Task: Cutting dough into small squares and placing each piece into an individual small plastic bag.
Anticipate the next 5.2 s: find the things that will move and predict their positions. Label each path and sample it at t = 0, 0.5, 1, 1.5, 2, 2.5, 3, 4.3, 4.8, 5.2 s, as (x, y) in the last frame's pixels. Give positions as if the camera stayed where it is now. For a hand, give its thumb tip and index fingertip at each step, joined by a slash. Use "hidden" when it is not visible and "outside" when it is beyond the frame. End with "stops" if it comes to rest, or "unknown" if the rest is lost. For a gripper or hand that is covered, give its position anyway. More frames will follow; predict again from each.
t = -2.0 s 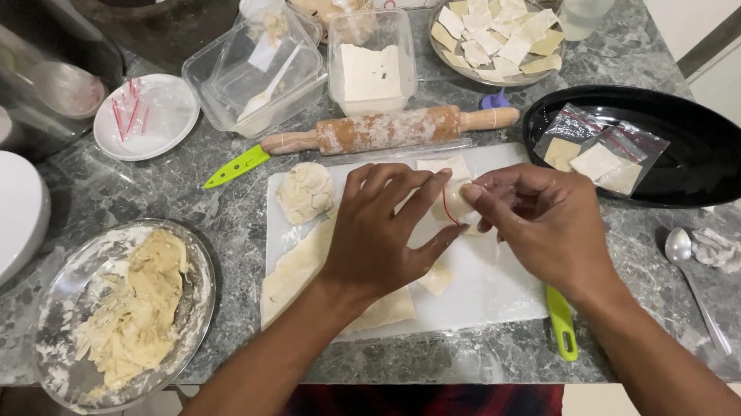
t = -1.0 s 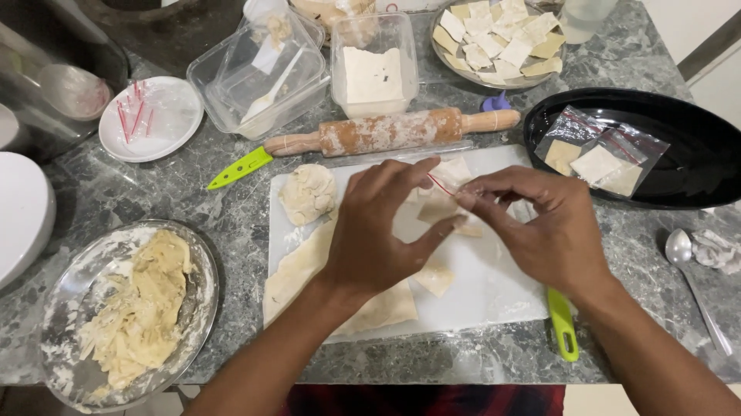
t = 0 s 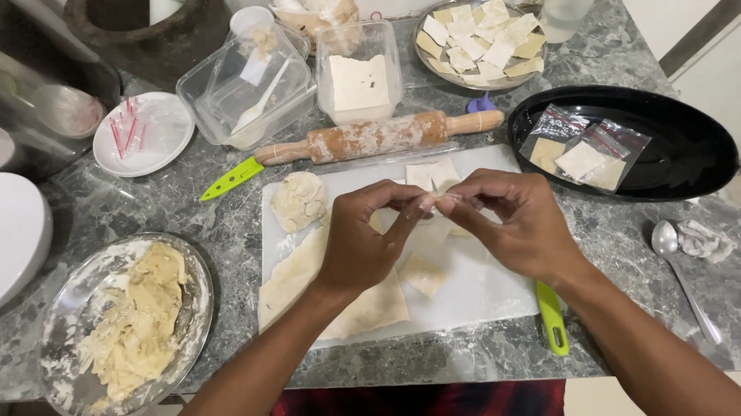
small clear zip bag with red seal: (431, 215) (433, 214) (612, 111) (552, 132) stops
small dough square: (430, 230) (430, 228) (609, 124) (552, 148) stops
left hand: (430, 202)/(432, 200) (431, 205)/(433, 196) (383, 171)/(392, 165) (387, 172)/(388, 160) (386, 174)/(387, 160) (390, 179)/(387, 160) (395, 182)/(393, 166) (134, 142)/(135, 149) (139, 149)/(126, 138) (114, 138)/(110, 129)
right hand: (440, 208)/(436, 203) (438, 206)/(430, 198) (640, 74)/(634, 88) (640, 92)/(648, 70) (610, 117)/(594, 120) (482, 173)/(498, 170) (465, 197)/(454, 150) (477, 163)/(476, 153) stops

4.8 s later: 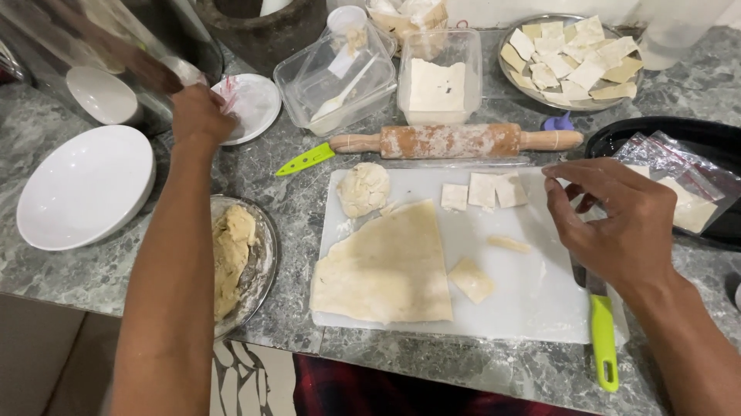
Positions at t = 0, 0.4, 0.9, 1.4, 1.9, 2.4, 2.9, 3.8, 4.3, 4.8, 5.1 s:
small clear zip bag with red seal: (232, 99) (222, 100) (194, 58) (450, 145) (525, 215) (519, 222) (511, 219) (486, 209) (492, 225) stops
left hand: (230, 123)/(222, 111) (213, 110)/(211, 102) (200, 54)/(190, 37) (440, 161)/(438, 134) (512, 244)/(528, 186) (517, 252)/(529, 168) (513, 251)/(525, 178) (513, 238)/(509, 175) (517, 247)/(521, 192) stops
right hand: (550, 181)/(551, 173) (549, 182)/(549, 171) (548, 185)/(551, 174) (523, 212)/(520, 193) (525, 211)/(516, 230) (528, 214)/(509, 240) (522, 214)/(506, 243) (534, 211)/(522, 205) (514, 225)/(508, 216) stops

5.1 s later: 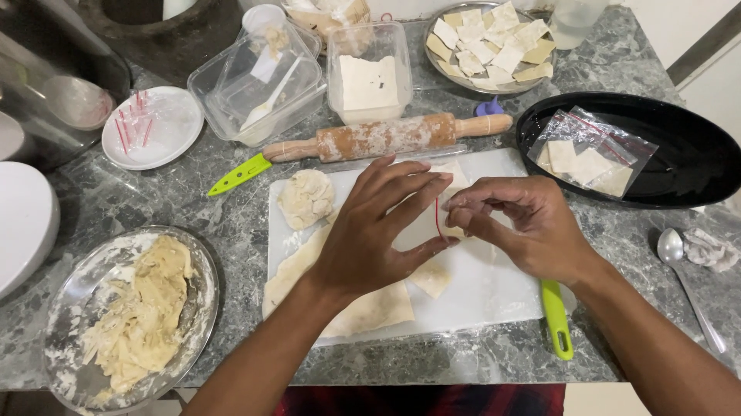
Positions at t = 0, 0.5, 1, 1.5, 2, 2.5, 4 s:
small clear zip bag with red seal: (430, 221) (431, 221) (443, 227) (447, 218) (442, 208) (429, 202) (392, 165)
left hand: (455, 240)/(450, 183) (456, 239)/(449, 184) (459, 233)/(460, 192) (460, 224)/(454, 192) (452, 216)/(454, 216) (444, 225)/(429, 216) (387, 165)/(385, 166)
right hand: (457, 217)/(446, 207) (451, 222)/(442, 211) (448, 220)/(442, 222) (453, 210)/(460, 221) (456, 206)/(456, 176) (498, 172)/(488, 156) (444, 207)/(484, 138)

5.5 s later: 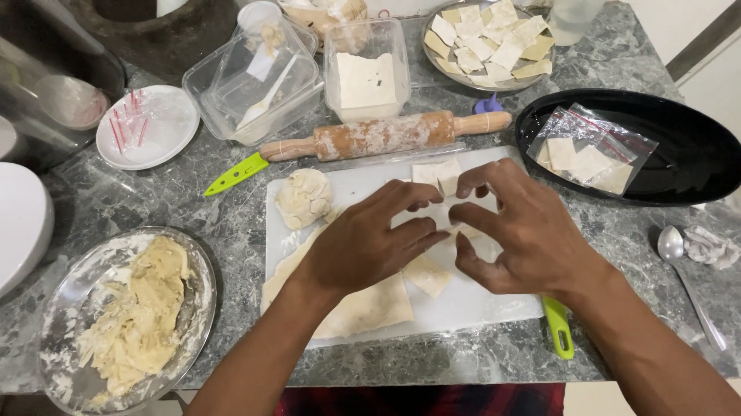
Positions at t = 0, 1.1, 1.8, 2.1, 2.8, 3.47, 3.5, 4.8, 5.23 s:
small clear zip bag with red seal: (439, 217) (424, 188) (422, 185) (426, 188) (426, 196) (424, 198) (424, 198) (433, 204) (436, 204)
small dough square: (450, 174) (450, 174) (451, 180) (473, 167) (461, 181) (452, 195) stops
left hand: (445, 233)/(425, 231) (411, 197)/(413, 185) (406, 195)/(410, 182) (411, 201)/(414, 183) (426, 207)/(419, 167) (421, 204)/(420, 165) (421, 204)/(420, 165) (430, 213)/(434, 171) (433, 217)/(434, 169)
right hand: (455, 243)/(454, 221) (487, 162)/(487, 146) (452, 169)/(459, 172) (486, 160)/(487, 159) (481, 191)/(484, 176) (467, 207)/(469, 188) (468, 207)/(470, 186) (466, 201)/(465, 184) (458, 195)/(462, 185)

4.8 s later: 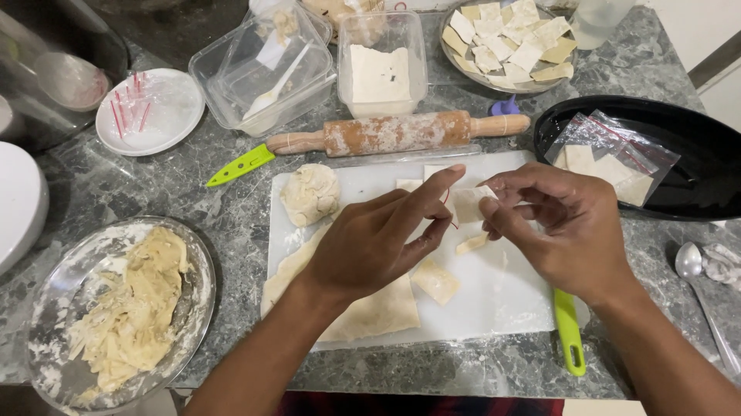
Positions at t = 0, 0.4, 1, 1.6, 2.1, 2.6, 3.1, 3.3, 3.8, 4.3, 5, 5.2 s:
small clear zip bag with red seal: (448, 208) (449, 209) (447, 208) (439, 205) (475, 195) (473, 216) (472, 227) (475, 228) (516, 175) (615, 141) stops
small dough square: (470, 205) (465, 203) (445, 209) (438, 213) (463, 217) (457, 235) (453, 246) (454, 247) (497, 190) (612, 159) stops
left hand: (445, 217)/(455, 175) (447, 222)/(454, 172) (440, 219)/(450, 169) (432, 204)/(421, 143) (447, 229)/(449, 195) (446, 207)/(448, 205) (449, 213)/(449, 214) (448, 212)/(452, 214) (411, 179)/(414, 162) (385, 179)/(381, 152) (402, 197)/(398, 184) (401, 201)/(404, 188)
right hand: (484, 208)/(483, 189) (476, 200)/(481, 190) (468, 203)/(471, 195) (461, 217)/(453, 203) (496, 174)/(483, 183) (474, 209)/(466, 211) (465, 219)/(456, 218) (465, 222)/(455, 218) (541, 156)/(531, 161) (700, 93)/(740, 73) (517, 152)/(527, 137) (505, 161)/(514, 147)

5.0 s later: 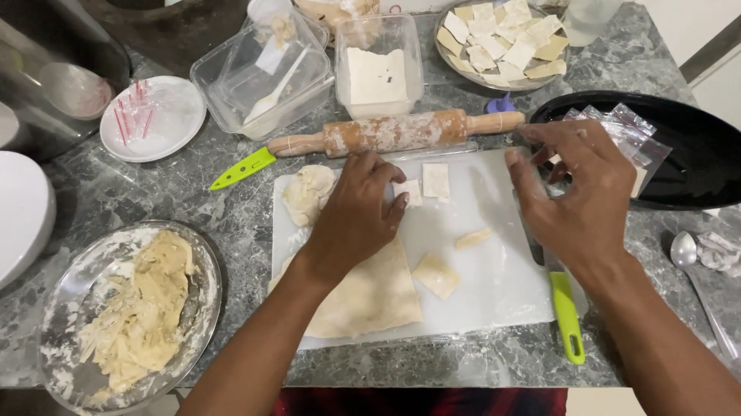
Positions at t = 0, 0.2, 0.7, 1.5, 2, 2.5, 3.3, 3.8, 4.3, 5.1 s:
small dough square: (408, 193) (410, 196) (434, 198) (449, 204) (447, 214) (449, 210) (450, 211) (449, 210) (453, 212) (447, 209)
left hand: (402, 195)/(398, 182) (401, 199)/(403, 186) (427, 194)/(428, 170) (442, 201)/(435, 176) (438, 202)/(442, 187) (435, 205)/(438, 187) (434, 188)/(445, 201) (441, 211)/(445, 205) (439, 202)/(445, 203) (430, 194)/(438, 202)
right hand: (512, 148)/(521, 133) (501, 157)/(509, 142) (456, 201)/(440, 186) (441, 226)/(449, 225) (458, 206)/(441, 227) (460, 221)/(454, 222) (461, 220)/(459, 217) (459, 221)/(458, 223) (461, 223)/(457, 217) (464, 206)/(457, 202)

